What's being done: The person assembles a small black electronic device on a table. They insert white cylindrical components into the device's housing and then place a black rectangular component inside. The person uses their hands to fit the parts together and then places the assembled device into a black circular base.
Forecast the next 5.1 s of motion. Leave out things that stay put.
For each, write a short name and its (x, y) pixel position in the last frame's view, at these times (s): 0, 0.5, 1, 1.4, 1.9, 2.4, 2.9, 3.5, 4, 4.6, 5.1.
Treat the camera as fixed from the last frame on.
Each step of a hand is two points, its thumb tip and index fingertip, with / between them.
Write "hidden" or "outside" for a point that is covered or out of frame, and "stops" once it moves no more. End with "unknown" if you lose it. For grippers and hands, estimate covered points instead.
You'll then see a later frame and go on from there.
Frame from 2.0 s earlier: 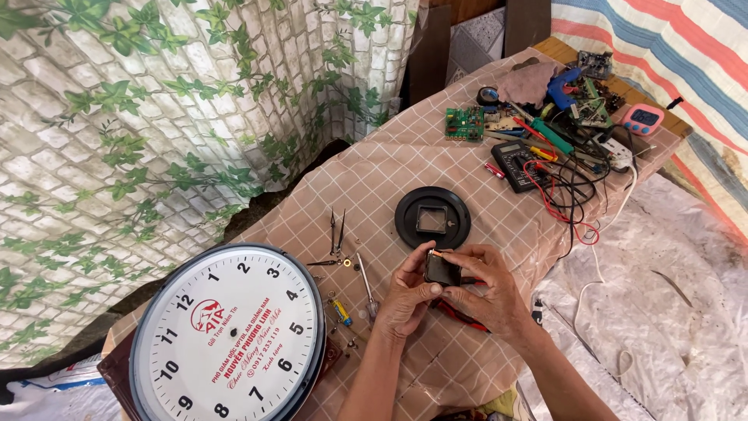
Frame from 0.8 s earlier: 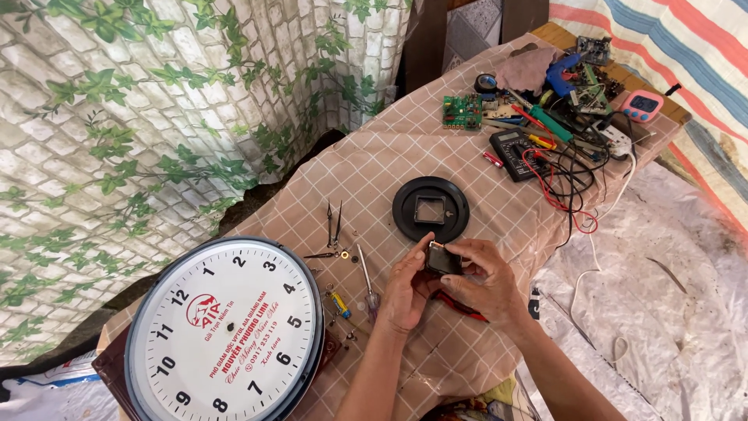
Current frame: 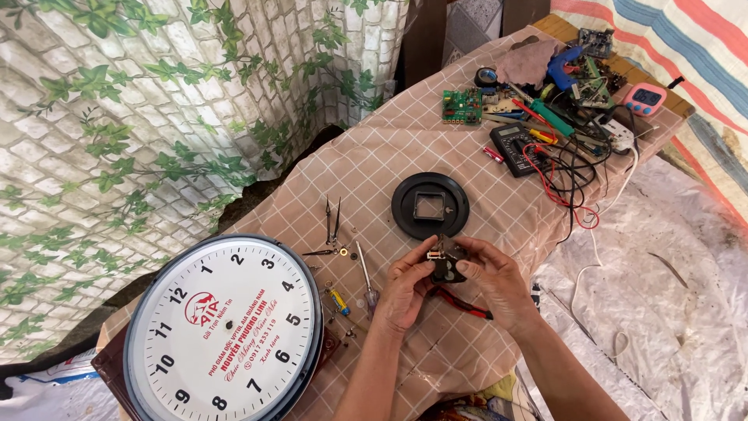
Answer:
small black square clock movement: (445, 261) (444, 261) (441, 260) (441, 260) (435, 257) (431, 256) (430, 252) (439, 254) (437, 264) stops
left hand: (433, 262)/(433, 238) (426, 258)/(428, 241) (416, 255)/(427, 242) (427, 257)/(427, 241) (420, 254)/(418, 237) (415, 252)/(411, 235) (416, 251)/(408, 230) (429, 273)/(428, 234) (434, 278)/(431, 237) (433, 285)/(431, 238) (438, 287)/(431, 239)
right hand: (454, 260)/(457, 237) (456, 267)/(469, 240) (431, 271)/(450, 251) (430, 271)/(448, 253) (431, 278)/(451, 252) (438, 262)/(443, 248) (441, 257)/(446, 241) (450, 253)/(448, 233) (452, 264)/(447, 251) (444, 278)/(444, 248) (450, 278)/(449, 248)

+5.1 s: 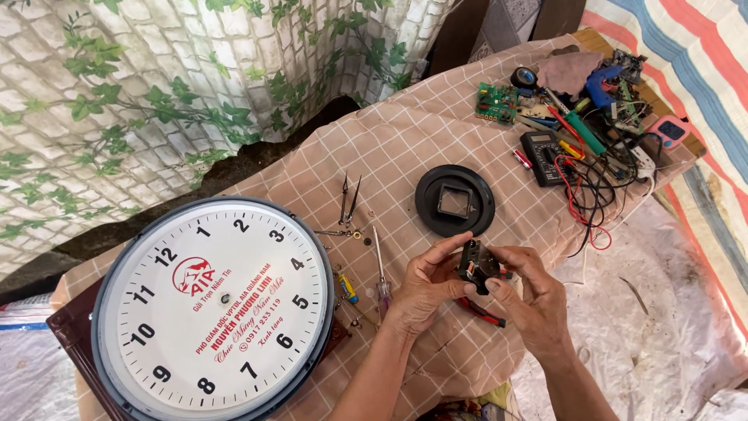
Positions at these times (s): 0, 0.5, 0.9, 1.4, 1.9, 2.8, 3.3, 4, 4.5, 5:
small black square clock movement: (478, 267) (476, 263) (474, 264) (474, 264) (475, 265) (472, 267) (467, 253) (453, 252) stops
left hand: (475, 290)/(470, 237) (473, 287)/(467, 236) (471, 287)/(466, 235) (470, 285)/(466, 236) (469, 288)/(465, 237) (468, 290)/(465, 241) (471, 274)/(455, 225) (438, 248)/(432, 226) stops
right hand: (491, 282)/(492, 250) (487, 283)/(493, 252) (487, 286)/(492, 252) (487, 286)/(491, 253) (490, 286)/(494, 252) (481, 289)/(485, 257) (467, 273)/(479, 241) (471, 268)/(482, 232) (466, 269)/(466, 252) (471, 266)/(463, 259)

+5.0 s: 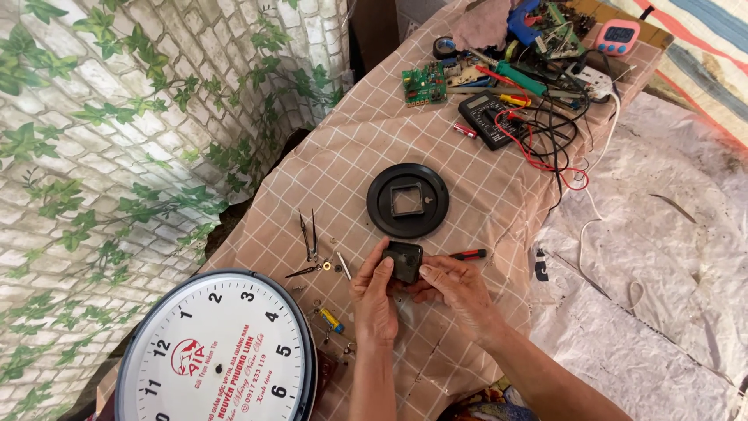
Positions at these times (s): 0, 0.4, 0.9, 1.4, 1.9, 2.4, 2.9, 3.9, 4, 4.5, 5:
left hand: (388, 258)/(381, 240) (397, 255)/(378, 232) (393, 255)/(393, 245) (391, 254)/(394, 251) (391, 254)/(395, 253) (400, 257)/(399, 251) (406, 263)/(396, 253) (406, 260)/(409, 257) (413, 260)/(412, 255) (411, 267)/(409, 265) (413, 274)/(406, 264)
right hand: (418, 269)/(412, 263) (410, 261)/(408, 261) (420, 257)/(420, 248) (416, 253)/(413, 251) (407, 257)/(406, 257) (407, 254)/(405, 246) (420, 252)/(414, 243) (411, 250)/(409, 242) (416, 244)/(412, 239) (421, 244)/(418, 244) (417, 258)/(412, 244)

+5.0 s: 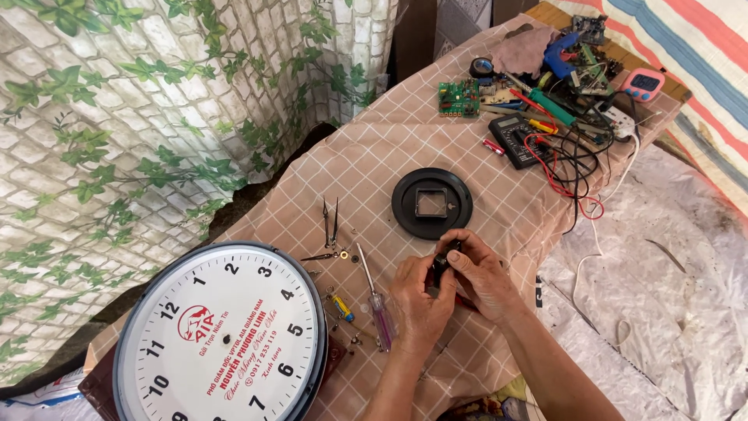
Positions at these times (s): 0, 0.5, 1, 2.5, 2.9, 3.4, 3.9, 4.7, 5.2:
small black square clock movement: (443, 261) (434, 256) (439, 254) (440, 258) (448, 257) (450, 254) (445, 258) (445, 259) (407, 249)
left hand: (446, 269)/(439, 260) (436, 258)/(431, 253) (434, 261)/(428, 253) (429, 254)/(422, 238) (431, 252)/(429, 237) (449, 259)/(439, 243) (446, 265)/(441, 250) (445, 266)/(444, 249) (390, 254)/(388, 247)
right hand: (451, 255)/(445, 242) (454, 246)/(442, 232) (449, 258)/(447, 241) (449, 269)/(451, 254) (452, 267)/(453, 253) (456, 262)/(458, 244) (456, 262)/(457, 235) (464, 257)/(455, 238) (492, 270)/(487, 258)

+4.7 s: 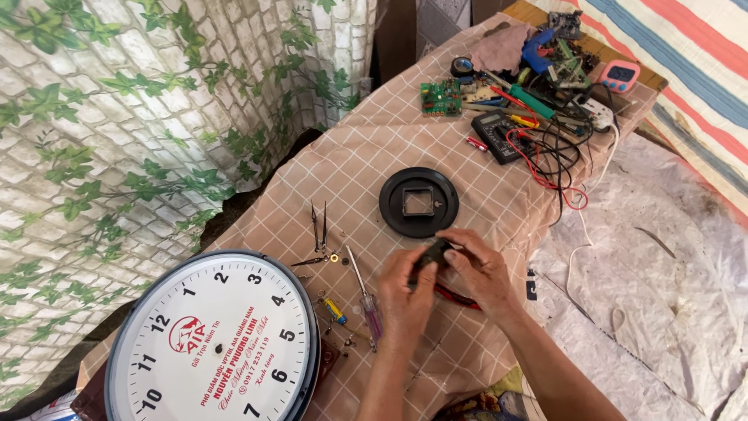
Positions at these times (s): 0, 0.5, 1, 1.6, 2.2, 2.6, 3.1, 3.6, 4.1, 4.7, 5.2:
small black square clock movement: (430, 257) (394, 250) (417, 259) (420, 259) (408, 235) (413, 214) (418, 200) (415, 200) (415, 200) (418, 200) (404, 217)
left hand: (431, 263)/(429, 248) (377, 255)/(375, 248) (408, 256)/(403, 246) (415, 254)/(404, 242) (403, 243)/(383, 226) (415, 223)/(390, 204) (417, 207)/(399, 189) (412, 202)/(395, 191) (414, 204)/(394, 195) (431, 205)/(397, 186) (416, 227)/(385, 210)
right hand: (449, 253)/(440, 236) (478, 266)/(472, 253) (486, 315)/(477, 309) (527, 347)/(516, 338) (515, 344)/(503, 336) (507, 343)/(501, 338) (507, 342)/(501, 337) (508, 340)/(500, 334) (507, 340)/(500, 334) (506, 339)/(500, 334) (465, 234)/(459, 225)

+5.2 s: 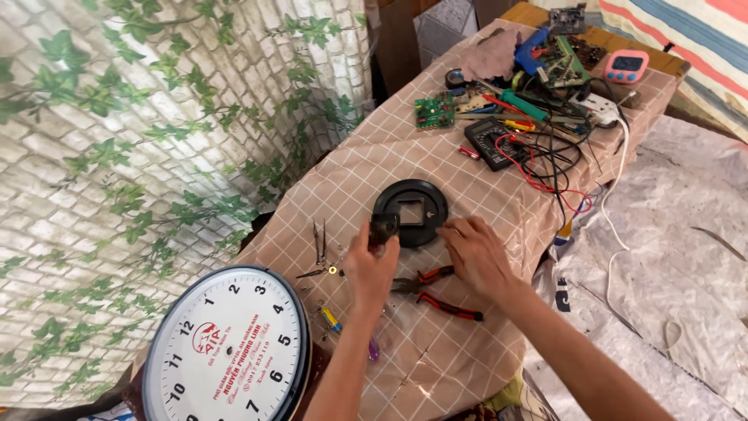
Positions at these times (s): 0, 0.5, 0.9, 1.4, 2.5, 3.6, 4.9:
small black square clock movement: (383, 229) (363, 264) (382, 231) (411, 219) (411, 219) (408, 221) (400, 222)
left hand: (393, 238)/(367, 224) (374, 277)/(345, 254) (394, 244)/(363, 221) (414, 230)/(395, 202) (416, 228)/(397, 205) (414, 228)/(393, 207) (403, 232)/(386, 206)
right hand: (446, 243)/(440, 235) (437, 205)/(430, 211) (443, 216)/(440, 219) (443, 223)/(449, 215) (444, 222)/(447, 210) (439, 225)/(444, 208) (433, 221)/(435, 202)

